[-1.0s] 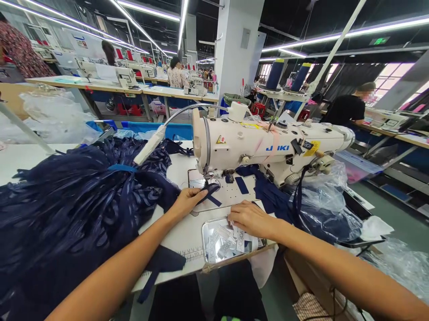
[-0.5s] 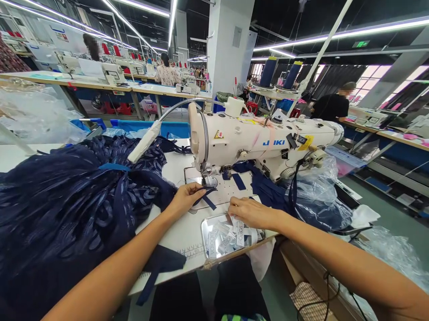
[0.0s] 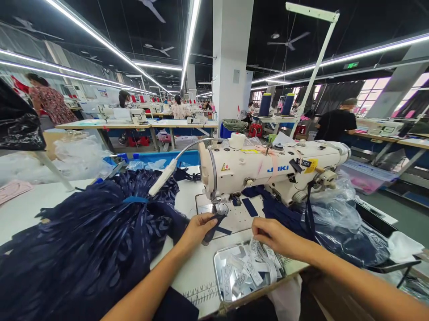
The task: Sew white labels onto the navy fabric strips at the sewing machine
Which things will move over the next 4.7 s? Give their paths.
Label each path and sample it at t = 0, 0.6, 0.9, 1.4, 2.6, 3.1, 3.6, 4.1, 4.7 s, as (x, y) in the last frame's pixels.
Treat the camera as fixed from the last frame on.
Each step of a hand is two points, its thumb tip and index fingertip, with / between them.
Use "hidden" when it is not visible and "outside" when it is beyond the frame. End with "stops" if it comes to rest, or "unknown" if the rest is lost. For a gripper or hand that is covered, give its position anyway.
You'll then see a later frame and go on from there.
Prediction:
navy fabric strip: (213, 227) (215, 225) (221, 240) (225, 243) (197, 238) (218, 225) (216, 229) stops
white label: (253, 243) (246, 244) (226, 230) (229, 224) hidden hidden hidden hidden hidden
small navy fabric tab: (250, 208) (250, 208) (250, 208) (250, 208) (250, 200) (240, 210) (232, 220) (230, 221) (227, 221)
left hand: (220, 220)/(218, 223) (222, 220)/(217, 224) (231, 225)/(222, 237) (236, 228)/(228, 236) (208, 233)/(208, 241) (215, 228)/(212, 234) (213, 233)/(212, 237) stops
right hand: (257, 237)/(258, 240) (251, 235)/(254, 236) (231, 221)/(233, 225) (234, 223)/(236, 227) (247, 215)/(243, 215) (242, 199)/(239, 202) (237, 210)/(235, 211) (231, 225)/(231, 224) (235, 224)/(227, 222)

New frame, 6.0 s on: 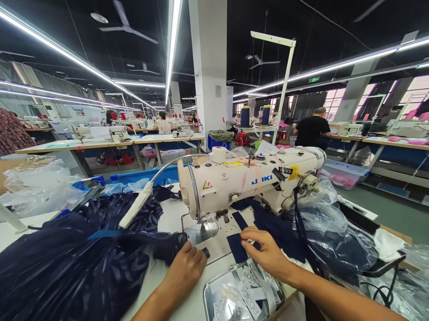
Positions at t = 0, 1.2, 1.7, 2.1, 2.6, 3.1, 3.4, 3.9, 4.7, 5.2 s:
small navy fabric tab: (240, 220) (240, 220) (240, 220) (240, 220) (240, 220) (237, 218) (243, 222) (220, 248) (218, 250) hidden
small navy fabric tab: (237, 248) (269, 251) (268, 248) hidden hidden hidden hidden hidden hidden hidden
right hand: (242, 242)/(240, 248) (279, 238)/(281, 238) (281, 264)/(276, 265) (295, 225)/(289, 227) (258, 229)/(256, 228) (244, 222)/(241, 224) (250, 221)/(241, 223) (228, 237)/(219, 240) (222, 253)/(224, 252) (283, 225)/(280, 229)

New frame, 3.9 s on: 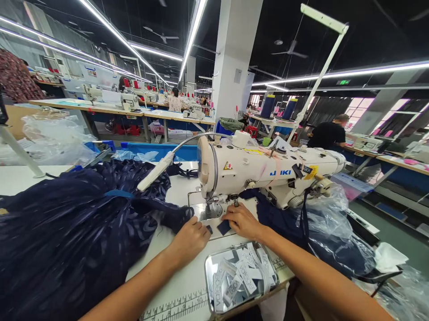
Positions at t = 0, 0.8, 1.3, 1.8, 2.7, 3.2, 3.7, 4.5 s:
small navy fabric tab: hidden hidden hidden (243, 194) (218, 229) (216, 229) (216, 228) (219, 223)
left hand: (204, 231)/(201, 240) (204, 232)/(203, 241) (201, 229)/(202, 238) (204, 229)/(202, 238) (205, 233)/(201, 242) (205, 231)/(205, 237) (208, 232)/(207, 236) (202, 240)/(205, 233)
right hand: (232, 220)/(222, 221) (223, 232)/(225, 232) (291, 218)/(287, 221) (251, 198)/(248, 199) (218, 230)/(219, 229) (219, 223)/(219, 230) (218, 224)/(218, 230) (219, 233)/(213, 232)

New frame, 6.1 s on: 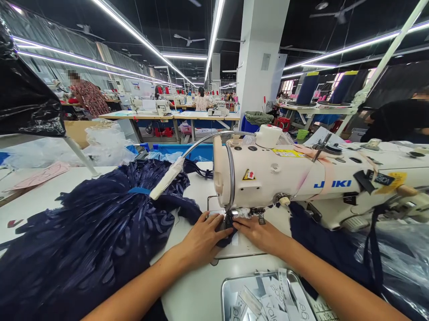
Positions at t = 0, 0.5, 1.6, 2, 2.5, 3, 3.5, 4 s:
navy fabric strip: (226, 235) (227, 234) (230, 226) (221, 221) (229, 221) stops
left hand: (222, 245)/(234, 230) (223, 245)/(234, 230) (225, 243)/(231, 235) (204, 220)/(216, 216) (223, 230)/(230, 228) (229, 230)/(227, 234) (218, 240)/(230, 233) (216, 239)/(230, 232)
right hand: (248, 229)/(233, 224) (246, 227)/(233, 225) (243, 223)/(233, 218) (240, 236)/(230, 229) (240, 231)/(230, 229) (239, 229)/(231, 230) (243, 234)/(231, 230) (242, 234)/(231, 229)

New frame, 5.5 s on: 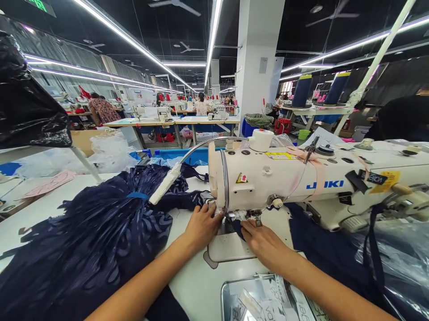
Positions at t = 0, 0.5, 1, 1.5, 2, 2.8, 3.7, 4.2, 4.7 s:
navy fabric strip: (227, 223) (228, 222) (228, 222) (221, 208) (221, 208) hidden hidden hidden hidden
navy fabric strip: (169, 307) (169, 307) (169, 307) (169, 307) (204, 308) (232, 265) outside (209, 247) (210, 255)
white label: hidden hidden hidden hidden hidden (278, 271) (249, 237) stops
left hand: (218, 221)/(220, 220) (218, 221)/(221, 218) (220, 217)/(221, 217) (212, 243)/(213, 241) (193, 285)/(189, 300) (233, 247)/(225, 257) (234, 311)/(230, 315) (214, 262)/(212, 242) (217, 271)/(207, 255)
right hand: (254, 240)/(243, 237) (251, 243)/(240, 240) (244, 240)/(238, 239) (254, 226)/(244, 223) (262, 251)/(258, 248) (270, 261)/(276, 265) (255, 231)/(261, 235) (257, 236)/(264, 241) unknown

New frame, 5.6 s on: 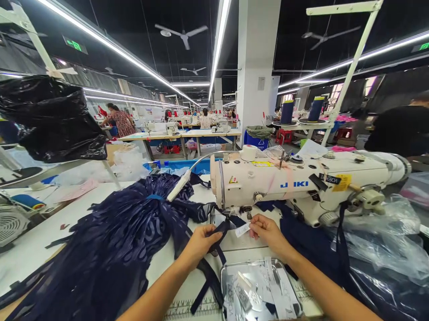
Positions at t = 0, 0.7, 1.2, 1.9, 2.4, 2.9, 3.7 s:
navy fabric strip: (220, 232) (222, 234) (220, 237) (222, 235) (212, 238) (216, 243) (232, 244)
white label: (243, 229) (230, 229) (227, 234) (227, 234) (221, 231) (223, 235) (239, 238)
left hand: (227, 232)/(221, 238) (232, 228)/(229, 237) (229, 238)/(226, 239) (229, 239)/(225, 240) (222, 233)/(217, 236) (224, 237)/(218, 243) (241, 240)/(237, 246)
right hand: (249, 224)/(253, 227) (232, 226)/(238, 229) (229, 232)/(232, 225) (229, 236)/(229, 227) (252, 219)/(251, 219) (241, 227)/(240, 228) (245, 236)/(246, 241)

